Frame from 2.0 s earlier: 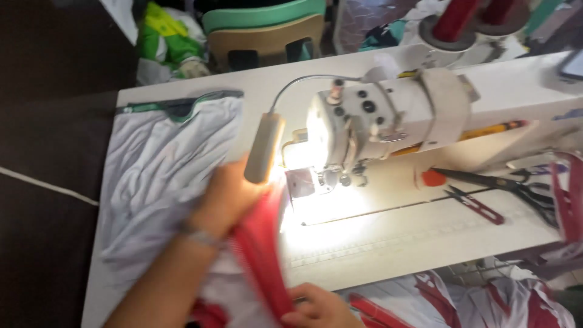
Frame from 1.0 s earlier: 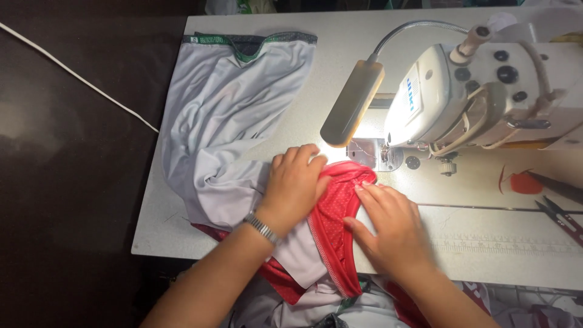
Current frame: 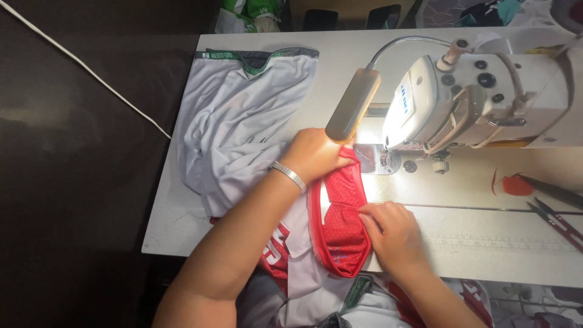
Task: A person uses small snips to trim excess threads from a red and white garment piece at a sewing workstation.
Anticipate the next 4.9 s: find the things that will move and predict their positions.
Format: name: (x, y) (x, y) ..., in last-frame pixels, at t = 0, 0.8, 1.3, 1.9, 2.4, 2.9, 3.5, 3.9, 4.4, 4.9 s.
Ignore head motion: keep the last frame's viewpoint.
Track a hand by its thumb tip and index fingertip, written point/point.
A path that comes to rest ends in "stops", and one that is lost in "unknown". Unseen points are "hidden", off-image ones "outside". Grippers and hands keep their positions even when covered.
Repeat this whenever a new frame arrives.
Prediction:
red and white jersey with green trim: (264, 169) (273, 173) (280, 154) (278, 152) (277, 154) (275, 154) (279, 149) stops
left hand: (351, 158)/(347, 145) (364, 204)/(350, 213) (374, 163)/(379, 139) (380, 154)/(381, 124) (374, 159)/(378, 129) (376, 155)/(377, 126) (379, 206)/(373, 197) (400, 222)/(393, 184) (389, 229)/(385, 189) (388, 222)/(382, 184)
right hand: (363, 219)/(361, 213) (371, 220)/(366, 214) (392, 181)/(389, 171) (389, 185)/(393, 177) (391, 186)/(393, 176) (395, 181)/(393, 172) (400, 172)/(390, 164) (398, 204)/(395, 199) (395, 201)/(397, 199) (394, 199)/(394, 196)

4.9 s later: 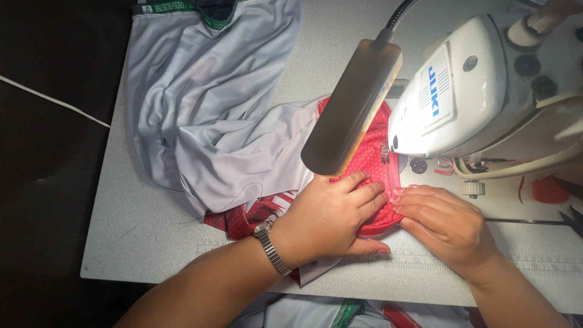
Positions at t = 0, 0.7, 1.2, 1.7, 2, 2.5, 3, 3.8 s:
left hand: (390, 250)/(383, 196) (400, 243)/(392, 235) (393, 257)/(383, 209) (393, 247)/(377, 202) (391, 238)/(376, 193) (415, 256)/(387, 237) (376, 219)/(385, 212) (385, 250)/(373, 205)
right hand: (398, 216)/(398, 212) (401, 235)/(400, 225) (398, 228)/(401, 225) (398, 217)/(400, 213) (398, 208)/(395, 203) (404, 229)/(398, 210) (399, 230)/(397, 224) (399, 216)/(395, 213)

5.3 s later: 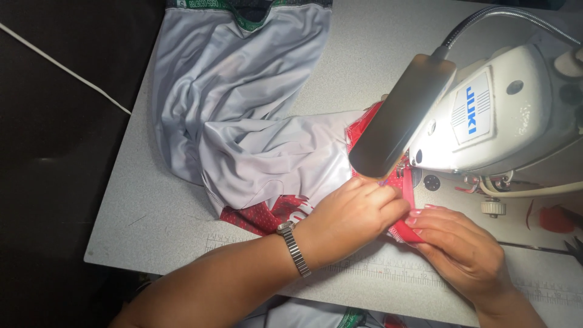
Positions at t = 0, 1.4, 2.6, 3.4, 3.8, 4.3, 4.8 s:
left hand: (392, 215)/(397, 215) (394, 234)/(391, 200) (413, 260)/(415, 230) (402, 257)/(394, 206) (395, 247)/(394, 202) (398, 238)/(400, 207) (396, 243)/(394, 209)
right hand: (414, 241)/(413, 234) (412, 217)/(404, 211) (412, 233)/(413, 225) (414, 225)/(409, 220) (411, 226)/(408, 218) (406, 232)/(408, 225) (409, 227)/(410, 224)

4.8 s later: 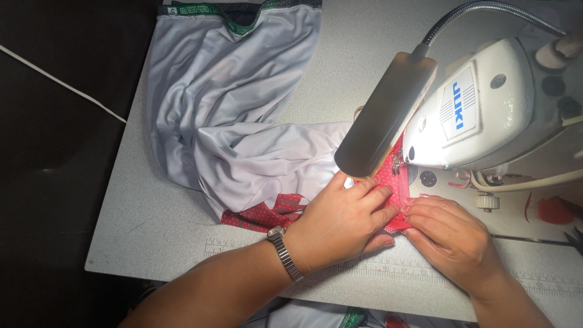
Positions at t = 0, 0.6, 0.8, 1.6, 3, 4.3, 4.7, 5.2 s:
red and white jersey with green trim: (264, 151) (263, 150) (263, 151) (258, 154) (256, 155) (258, 155) (257, 156) (253, 156)
left hand: (392, 242)/(389, 207) (394, 237)/(391, 194) (401, 226)/(376, 192) (400, 271)/(402, 210) (395, 237)/(387, 187) (406, 259)/(393, 208) (406, 256)/(396, 196) (410, 253)/(391, 232)
right hand: (405, 225)/(406, 221) (408, 214)/(403, 206) (406, 209)/(401, 200) (418, 230)/(413, 227) (413, 206)/(402, 199) (410, 227)/(406, 220) (409, 221)/(405, 216) (411, 210)/(403, 204)

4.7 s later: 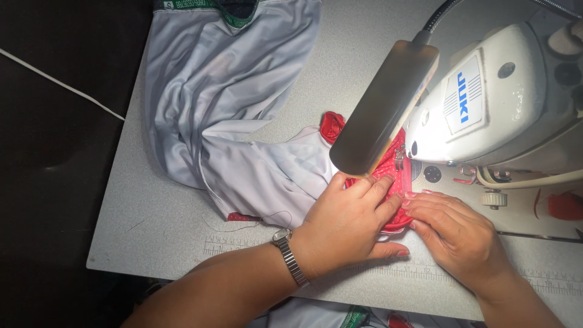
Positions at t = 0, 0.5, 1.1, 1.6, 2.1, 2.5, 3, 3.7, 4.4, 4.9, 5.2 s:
left hand: (408, 254)/(398, 192) (412, 251)/(393, 230) (404, 274)/(398, 215) (406, 264)/(396, 205) (404, 251)/(394, 190) (416, 266)/(396, 231) (387, 219)/(397, 212) (382, 212)/(386, 210) (425, 307)/(425, 261) (387, 233)/(403, 217) (388, 226)/(392, 222)
right hand: (412, 218)/(407, 212) (414, 207)/(405, 201) (415, 232)/(411, 228) (416, 221)/(409, 216) (415, 211)/(405, 205) (417, 202)/(403, 197) (412, 230)/(409, 224) (410, 219)/(405, 214) (424, 222)/(409, 206) (414, 241)/(414, 234) (413, 237)/(414, 233)

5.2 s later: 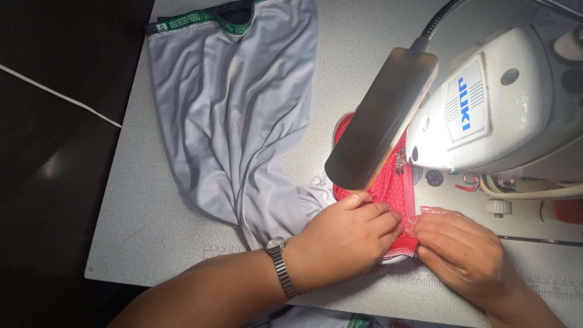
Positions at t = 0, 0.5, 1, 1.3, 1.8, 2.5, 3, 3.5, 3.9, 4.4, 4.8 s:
red and white jersey with green trim: (261, 162) (261, 162) (261, 160) (258, 159) (269, 159) stops
left hand: (390, 234)/(395, 229) (386, 253)/(388, 221) (380, 224)/(385, 211) (399, 231)/(379, 207) (376, 279)/(406, 215) (386, 272)/(388, 213) (391, 260)/(396, 213) (395, 262)/(389, 221) (392, 260)/(388, 213) (390, 263)/(397, 197) (389, 259)/(391, 202)
right hand: (416, 244)/(417, 240) (414, 231)/(412, 226) (417, 217)/(410, 210) (413, 208)/(406, 202) (418, 259)/(414, 241) (411, 230)/(412, 220) (411, 229)/(409, 219) (411, 228)/(411, 224) (411, 221)/(410, 219) (411, 220)/(408, 216) (413, 221)/(407, 212)

